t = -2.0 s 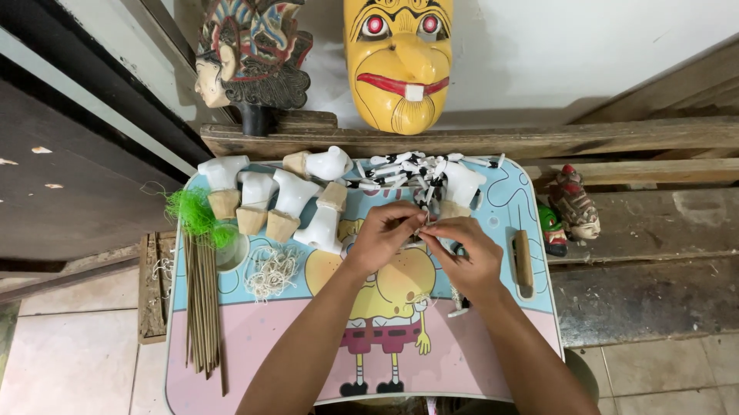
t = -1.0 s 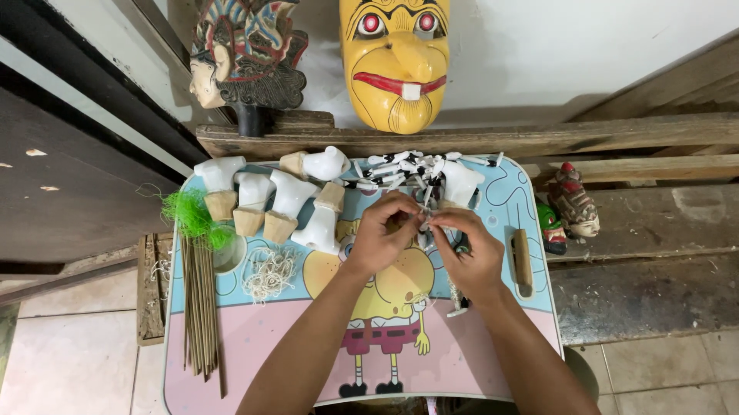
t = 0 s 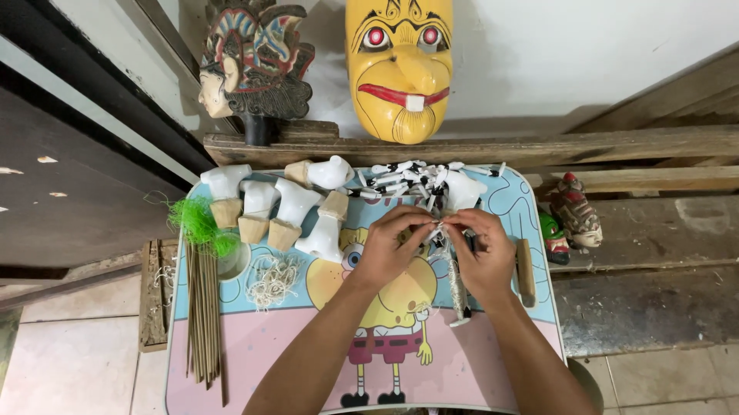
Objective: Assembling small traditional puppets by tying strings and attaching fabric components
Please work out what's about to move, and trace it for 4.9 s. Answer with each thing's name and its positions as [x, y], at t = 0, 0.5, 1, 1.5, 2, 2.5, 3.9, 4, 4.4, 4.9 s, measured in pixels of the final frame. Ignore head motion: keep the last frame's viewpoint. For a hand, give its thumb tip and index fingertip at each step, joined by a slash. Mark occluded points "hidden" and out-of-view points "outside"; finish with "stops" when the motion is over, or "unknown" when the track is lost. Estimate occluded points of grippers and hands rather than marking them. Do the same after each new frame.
right hand: [445, 226]/[459, 212] [444, 226]/[462, 205] [448, 228]/[468, 212] [423, 244]/[430, 232] [434, 240]/[447, 216] [427, 236]/[434, 228] [435, 240]/[435, 242] [435, 244]/[436, 246] [440, 239]/[438, 240] [446, 229]/[443, 225]

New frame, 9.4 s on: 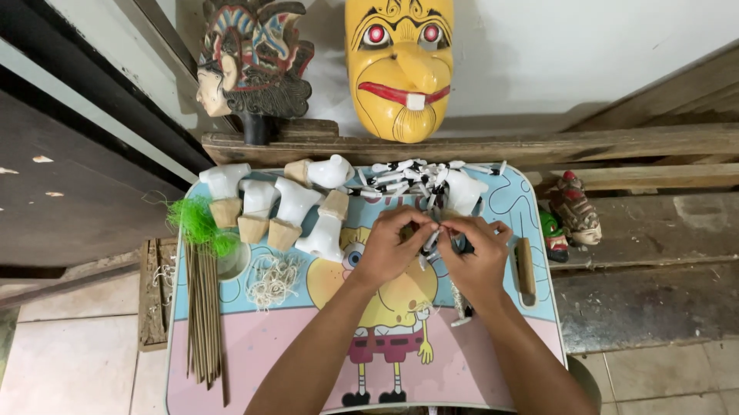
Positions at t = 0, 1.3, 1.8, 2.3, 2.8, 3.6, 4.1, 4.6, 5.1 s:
right hand: [443, 225]/[441, 224] [443, 226]/[439, 220] [445, 226]/[442, 222] [447, 226]/[442, 221] [447, 228]/[442, 225] [445, 230]/[440, 226] [446, 229]/[441, 226] [444, 229]/[439, 227] [436, 241]/[433, 223]

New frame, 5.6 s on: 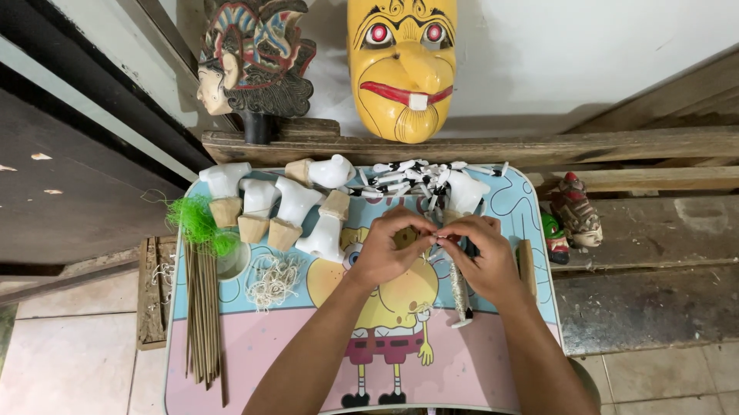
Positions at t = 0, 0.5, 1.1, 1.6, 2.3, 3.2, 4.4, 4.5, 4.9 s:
right hand: [441, 239]/[439, 230] [442, 237]/[444, 223] [442, 238]/[440, 232] [446, 234]/[440, 223] [452, 230]/[446, 229] [441, 236]/[441, 231] [447, 231]/[439, 233] stops

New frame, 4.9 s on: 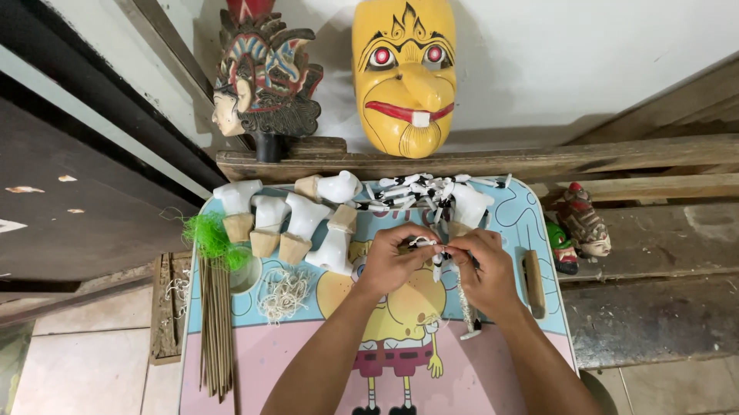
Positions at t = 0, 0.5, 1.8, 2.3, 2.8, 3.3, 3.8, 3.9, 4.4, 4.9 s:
white and black puppet arm with string: [432, 250] [423, 241] [414, 250] [414, 256] [434, 271] [436, 258] [425, 259] [424, 259] [417, 255] [417, 253]
left hand: [441, 246]/[439, 237] [435, 240]/[433, 230] [438, 252]/[435, 250] [441, 252]/[435, 246] [464, 277]/[456, 239] [444, 257]/[446, 252] stops
right hand: [452, 246]/[448, 249] [460, 238]/[455, 247] [463, 247]/[461, 246] [474, 239]/[473, 237] [456, 256]/[452, 253] [457, 254]/[455, 252] [461, 252]/[456, 248] [464, 250]/[457, 244] [483, 274]/[490, 265] [492, 278]/[500, 268]

